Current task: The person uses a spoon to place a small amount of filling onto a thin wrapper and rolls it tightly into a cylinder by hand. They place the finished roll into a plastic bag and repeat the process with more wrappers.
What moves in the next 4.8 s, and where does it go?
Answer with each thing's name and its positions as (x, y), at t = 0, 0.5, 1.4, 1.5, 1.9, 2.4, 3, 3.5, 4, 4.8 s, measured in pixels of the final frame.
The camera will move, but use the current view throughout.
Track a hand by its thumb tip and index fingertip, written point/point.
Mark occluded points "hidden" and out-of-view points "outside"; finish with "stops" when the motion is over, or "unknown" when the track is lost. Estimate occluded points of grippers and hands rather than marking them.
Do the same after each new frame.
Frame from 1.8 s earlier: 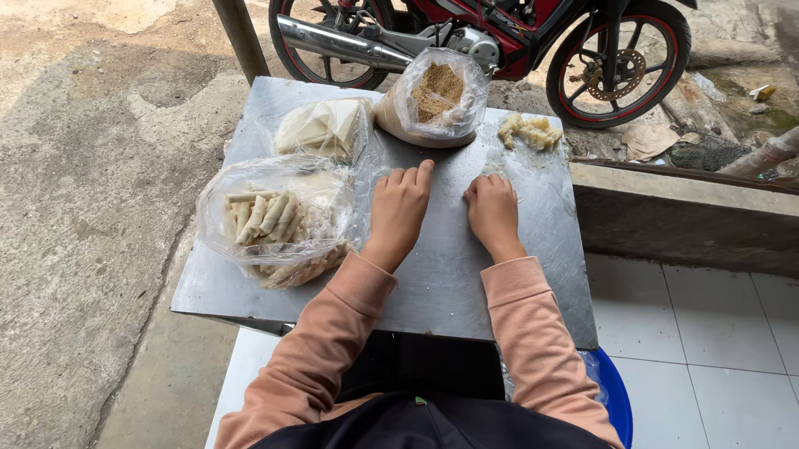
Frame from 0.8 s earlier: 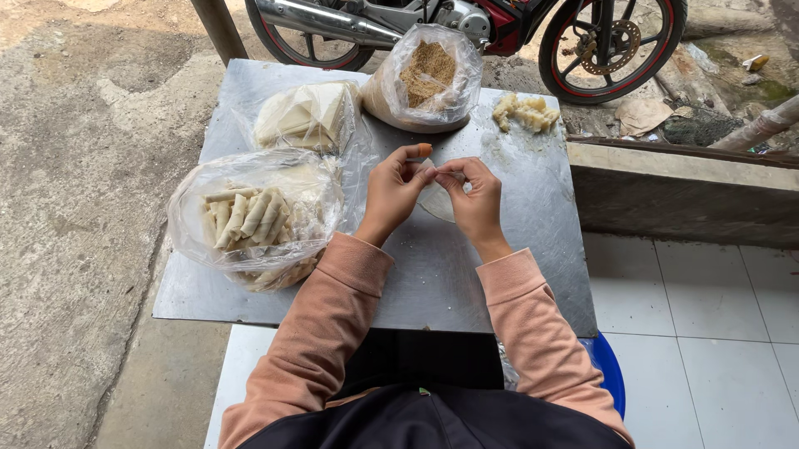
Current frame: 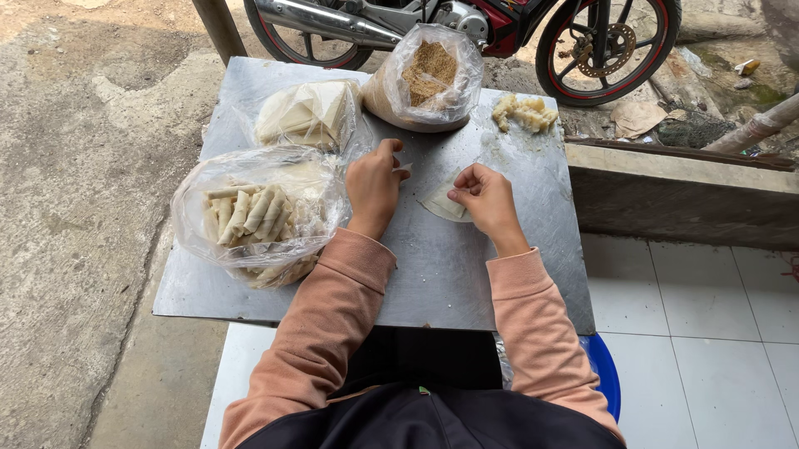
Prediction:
clear plastic spoon: hidden hidden (434, 65) (433, 64) (437, 78) (466, 76) (476, 182) (466, 200) (460, 203) (449, 88)
left hand: (405, 170)/(398, 148) (428, 188)/(425, 165) (426, 203)/(413, 182) (425, 204)/(415, 184) (424, 203)/(418, 182) (420, 200)/(417, 180) (412, 199)/(415, 178) (414, 200)/(414, 179) (412, 198)/(413, 178) (421, 194)/(416, 178)
right hand: (450, 194)/(457, 189) (443, 193)/(442, 188) (448, 51)/(445, 50) (455, 43)/(449, 47) (459, 60)/(450, 71) (502, 66)/(488, 70) (517, 174)/(503, 176) (497, 190)/(487, 192) (487, 200)/(482, 200) (458, 79)/(472, 62)

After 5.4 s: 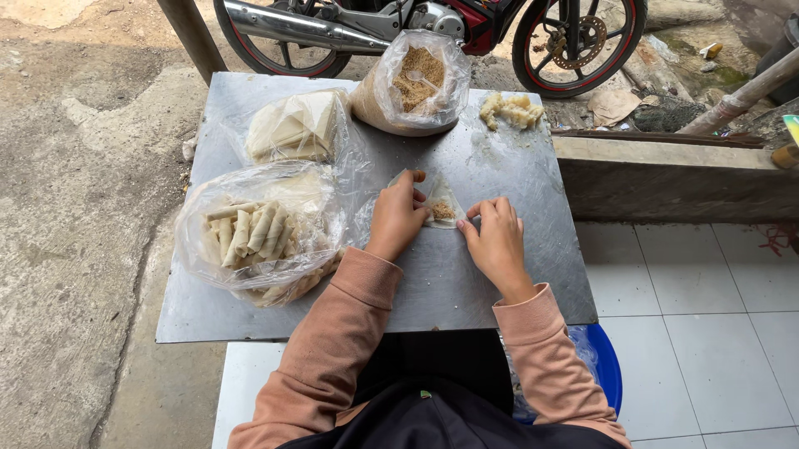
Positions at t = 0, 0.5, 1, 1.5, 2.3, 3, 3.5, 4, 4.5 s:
thin spring roll wrapper: (442, 208) (443, 208) (440, 205) (448, 200) (446, 199) (447, 198) (444, 192) stops
left hand: (425, 208)/(421, 177) (422, 210)/(420, 182) (421, 209)/(423, 179) (441, 206)/(444, 176) (437, 205)/(439, 175) (443, 207)/(436, 176) (439, 207)/(436, 176) (439, 211)/(437, 172) (424, 202)/(440, 177)
right hand: (460, 223)/(472, 216) (464, 214)/(469, 216) (447, 215)/(452, 206) (457, 205)/(456, 199) (453, 201)/(457, 195) (453, 202)/(456, 192) (446, 202)/(442, 193) (446, 203)/(444, 197) (449, 208)/(440, 198)

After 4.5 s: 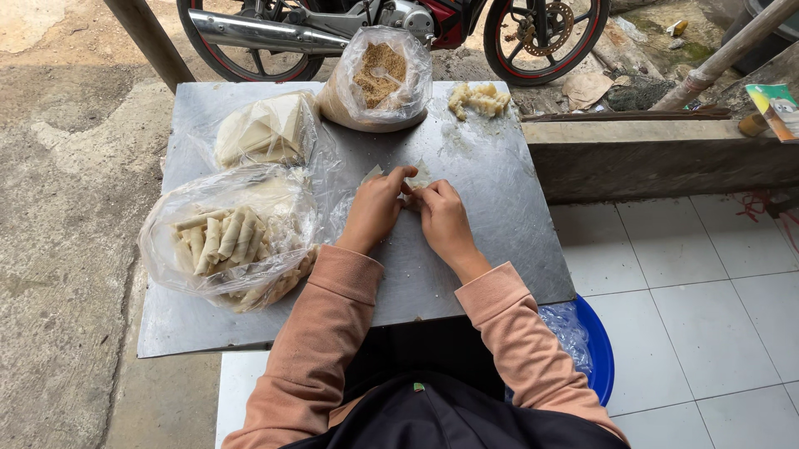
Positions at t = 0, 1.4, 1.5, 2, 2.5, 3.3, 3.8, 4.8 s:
thin spring roll wrapper: (417, 182) (415, 182) (413, 182) (412, 183) (410, 188) (411, 184) (411, 184) (410, 208)
left hand: (398, 196)/(411, 170) (403, 203)/(407, 171) (404, 195)/(409, 171) (407, 195)/(402, 167) (405, 192)/(393, 161) (399, 192)/(405, 173) (399, 188)/(404, 167) (402, 214)/(397, 188)
right hand: (423, 200)/(414, 191) (417, 195)/(410, 191) (410, 198)/(409, 193) (413, 194)/(409, 191) (408, 194)/(418, 188) (422, 196)/(414, 194) (415, 187)/(419, 183) (422, 213)/(423, 215)

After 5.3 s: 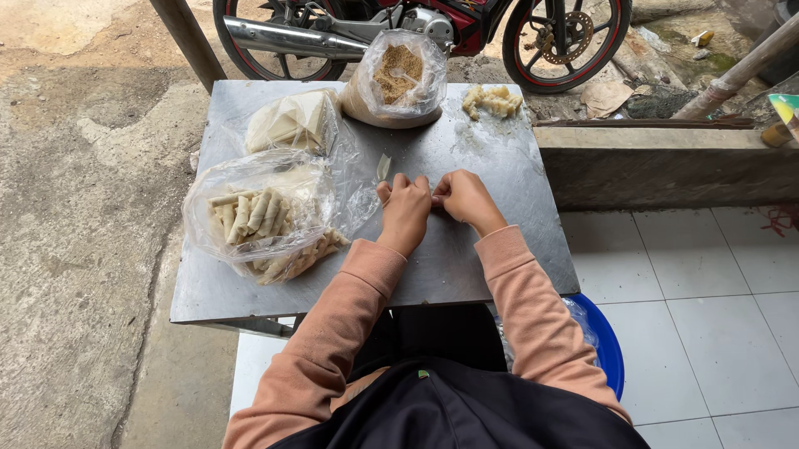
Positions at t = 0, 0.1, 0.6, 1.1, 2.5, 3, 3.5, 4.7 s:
thin spring roll wrapper: (433, 201) (431, 201) (427, 198) (429, 197) (427, 170) (424, 160) (427, 157) (250, 206)
left hand: (415, 201)/(421, 190) (416, 202)/(416, 193) (426, 200)/(408, 178) (417, 196)/(423, 176) (419, 160)/(417, 143) (416, 160)/(417, 144) (420, 158)/(413, 139) (253, 207)/(226, 186)
right hand: (433, 200)/(439, 197) (436, 199)/(441, 196) (435, 200)/(436, 200) (449, 191)/(437, 189) (430, 160)/(436, 158) (442, 139)/(437, 141) (434, 166)/(436, 151) (488, 136)/(493, 134)

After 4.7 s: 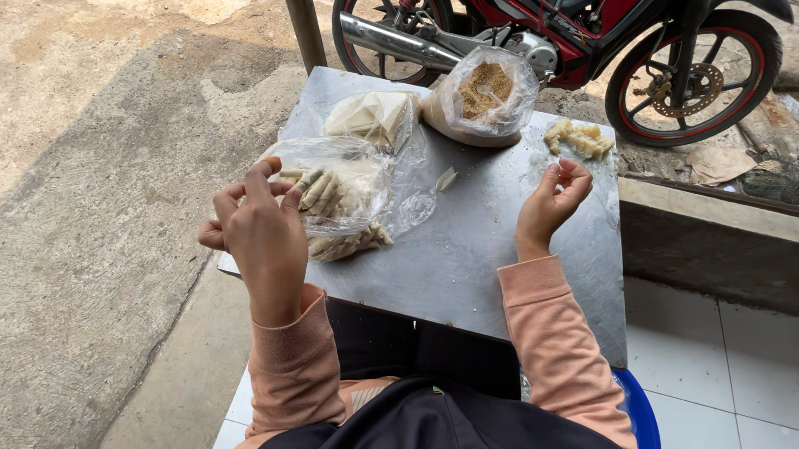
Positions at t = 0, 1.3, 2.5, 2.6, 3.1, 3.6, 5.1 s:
thin spring roll wrapper: (295, 190) (534, 161) (572, 87) (570, 86) (570, 84) (560, 87) (563, 83)
left hand: (297, 191)/(277, 168) (515, 166)/(521, 144) (569, 101)/(551, 47) (569, 99)/(548, 46) (569, 99)/(550, 44) (562, 98)/(539, 39) (566, 100)/(534, 33)
right hand: (555, 167)/(560, 166) (586, 153)/(565, 142) (580, 104)/(602, 84) (578, 104)/(599, 83) (571, 100)/(588, 76) (561, 102)/(584, 68) (593, 109)/(620, 70)

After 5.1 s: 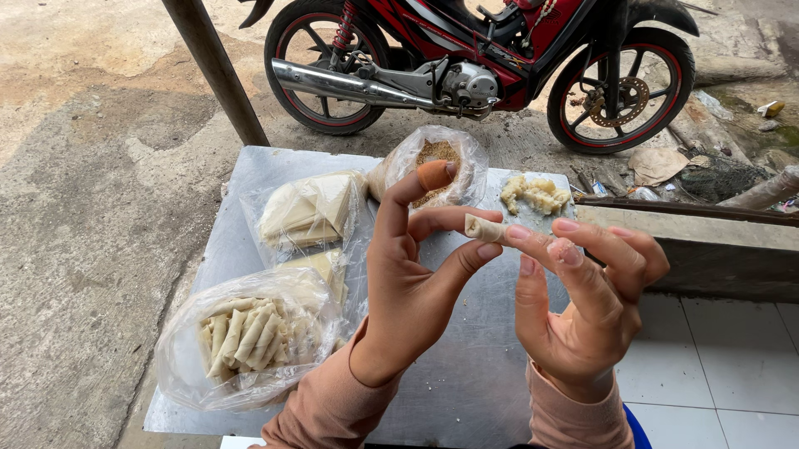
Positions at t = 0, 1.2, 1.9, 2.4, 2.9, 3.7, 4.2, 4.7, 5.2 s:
thin spring roll wrapper: (491, 231) (385, 287) (250, 352) hidden hidden hidden hidden hidden hidden
small torn wrapper strip: hidden (372, 288) (372, 288) (376, 271) (396, 242) (372, 272) stops
plastic bag of finished rolls: (248, 339) (248, 339) (248, 339) (230, 341) (209, 362) (179, 386) outside stops
left hand: (498, 249)/(445, 167) (390, 306)/(357, 240) (248, 363)/(232, 328) (246, 379)/(251, 350) (154, 403)/(145, 391) (127, 437)/(110, 413) outside outside outside
right hand: (533, 250)/(558, 235) (518, 282)/(531, 264) (396, 274)/(384, 257) (392, 261)/(397, 257) (406, 241)/(411, 240) (334, 323)/(331, 305) (344, 339)/(311, 304) (362, 315)/(325, 301) (359, 303)/(325, 291)

